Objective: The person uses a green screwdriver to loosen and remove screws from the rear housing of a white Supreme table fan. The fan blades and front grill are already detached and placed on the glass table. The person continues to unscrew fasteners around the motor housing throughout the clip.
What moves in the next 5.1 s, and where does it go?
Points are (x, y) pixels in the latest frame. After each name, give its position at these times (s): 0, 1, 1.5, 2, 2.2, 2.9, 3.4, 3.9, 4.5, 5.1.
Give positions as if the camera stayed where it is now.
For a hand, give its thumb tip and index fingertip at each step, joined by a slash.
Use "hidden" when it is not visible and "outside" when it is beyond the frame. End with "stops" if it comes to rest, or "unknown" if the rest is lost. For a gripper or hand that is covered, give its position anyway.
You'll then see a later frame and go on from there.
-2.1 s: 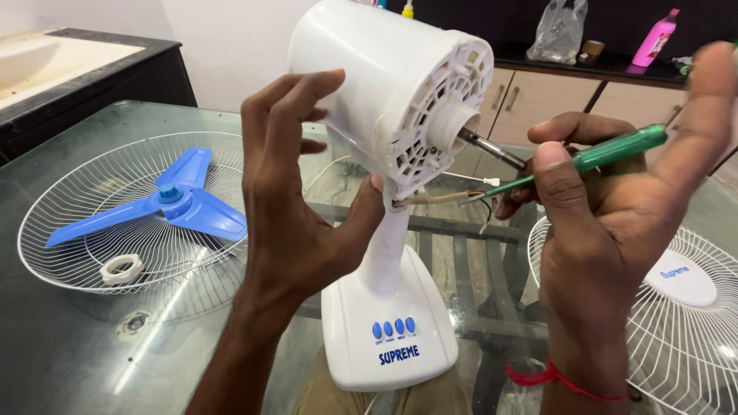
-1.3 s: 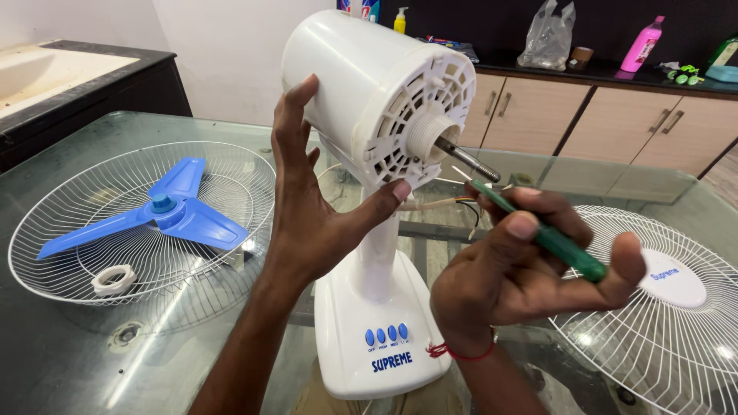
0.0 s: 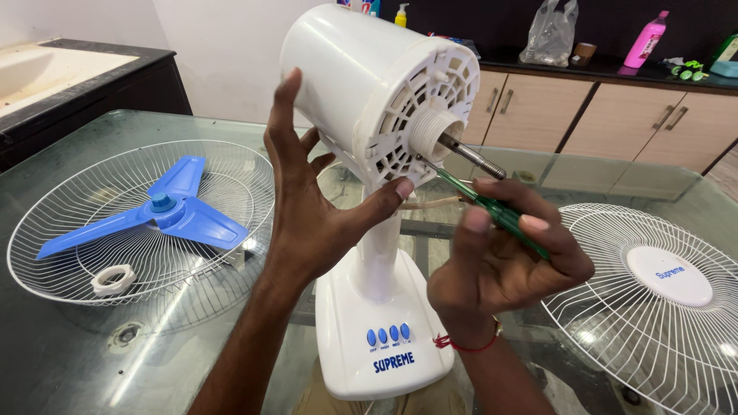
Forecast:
green screwdriver: (494, 209) (490, 199) (493, 192) (493, 192) (493, 192) (488, 195) (489, 193) (484, 192) (478, 202) (508, 189)
left hand: (406, 193)/(285, 88) (406, 199)/(271, 82) (409, 203)/(272, 83) stops
right hand: (480, 212)/(528, 226) (482, 196)/(461, 194) (477, 183)/(468, 190) (473, 185)/(473, 188) (472, 185)/(468, 187) (466, 193)/(472, 170) (469, 190)/(467, 188) (463, 191)/(471, 171) (457, 198)/(465, 184) (498, 180)/(497, 178)

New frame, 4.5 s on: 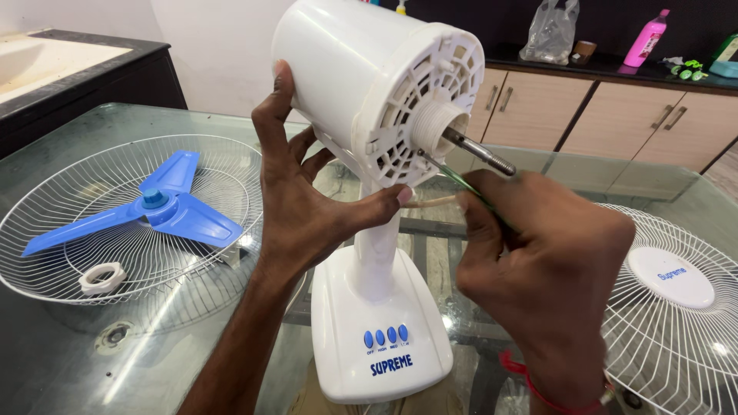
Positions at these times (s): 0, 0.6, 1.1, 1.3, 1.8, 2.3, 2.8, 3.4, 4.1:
green screwdriver: (484, 201) (515, 187) (521, 191) (506, 190) (497, 184) (500, 187) stops
right hand: (462, 197)/(470, 182) (506, 178)/(504, 176) (493, 177)/(506, 186) (524, 176)/(501, 205) (501, 183)/(495, 187) (497, 183)/(504, 179) (523, 178)/(528, 172) (501, 183)/(502, 205) (489, 196)/(503, 179)

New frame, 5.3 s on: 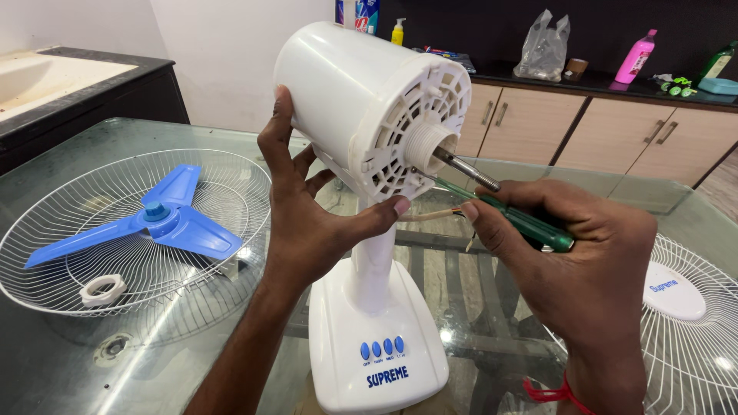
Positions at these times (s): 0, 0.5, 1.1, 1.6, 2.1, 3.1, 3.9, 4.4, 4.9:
green screwdriver: (494, 205) (492, 213) (492, 203) (500, 196) (492, 216) (494, 209) (495, 214) (493, 215) (486, 224)
right hand: (475, 208)/(490, 193) (484, 222)/(494, 221) (506, 208)/(514, 223) (493, 197)/(517, 183) (481, 212)/(572, 257) (498, 220)/(565, 247) (495, 210)/(577, 248) (491, 219)/(569, 247) (495, 232)/(544, 239)

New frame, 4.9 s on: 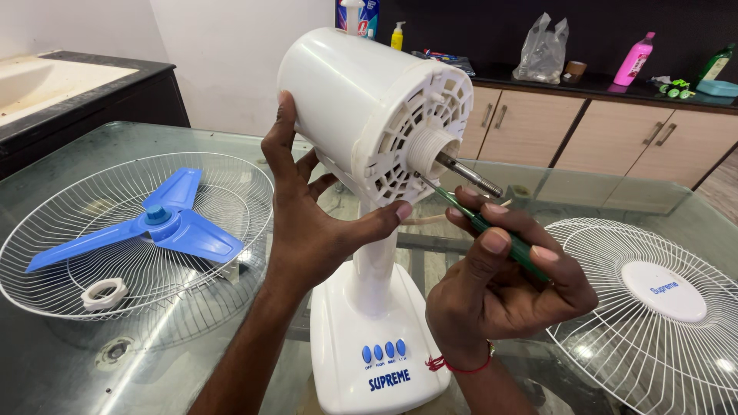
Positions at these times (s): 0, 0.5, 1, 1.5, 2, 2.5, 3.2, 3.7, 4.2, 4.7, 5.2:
right hand: (493, 235)/(542, 242) (500, 232)/(548, 235) (494, 230)/(554, 223) (471, 245)/(532, 249) (483, 223)/(571, 222) (486, 232)/(575, 218) (491, 231)/(582, 228) (482, 245)/(547, 238) (489, 231)/(559, 227) (477, 237)/(560, 236) (479, 226)/(551, 234)

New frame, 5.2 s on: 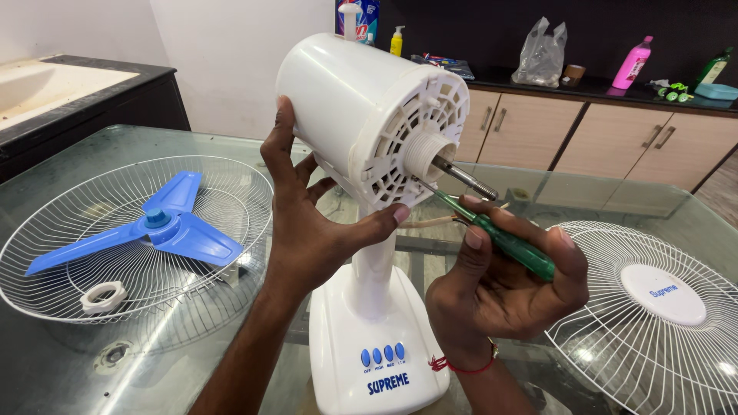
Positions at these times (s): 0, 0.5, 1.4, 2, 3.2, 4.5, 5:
right hand: (475, 230)/(547, 238) (474, 231)/(566, 229) (477, 235)/(564, 230) (473, 230)/(562, 233) (470, 215)/(543, 221) (471, 219)/(573, 228) (470, 222)/(560, 239)

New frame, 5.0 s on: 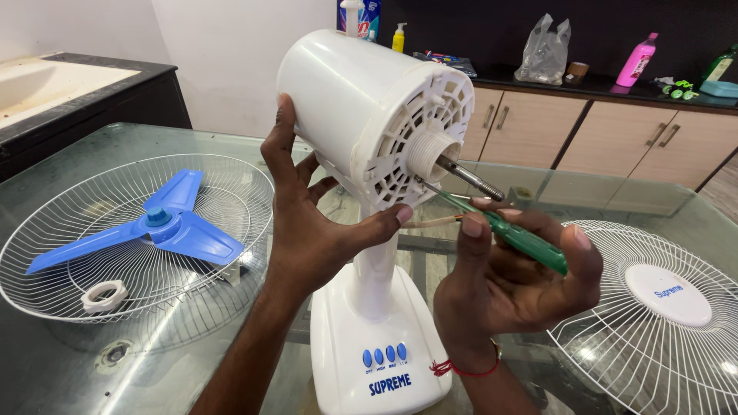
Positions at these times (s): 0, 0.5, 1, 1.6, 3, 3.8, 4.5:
green screwdriver: (496, 224) (495, 222) (498, 222) (497, 225) (488, 225) (547, 210) (498, 234)
white Supreme table fan body: (377, 182) (375, 182) (375, 182) (375, 182) (371, 180) (363, 177) (363, 177)
left hand: (405, 219)/(278, 100) (402, 218)/(276, 102) (403, 218)/(277, 105) (403, 218)/(275, 101) (414, 201)/(269, 115) (420, 218)/(279, 113) (391, 251)/(394, 235)
right hand: (473, 221)/(566, 239) (479, 222)/(566, 228) (474, 220)/(582, 228) (479, 224)/(564, 240) (423, 191)/(436, 175) (471, 219)/(480, 224) (423, 242)/(413, 247)

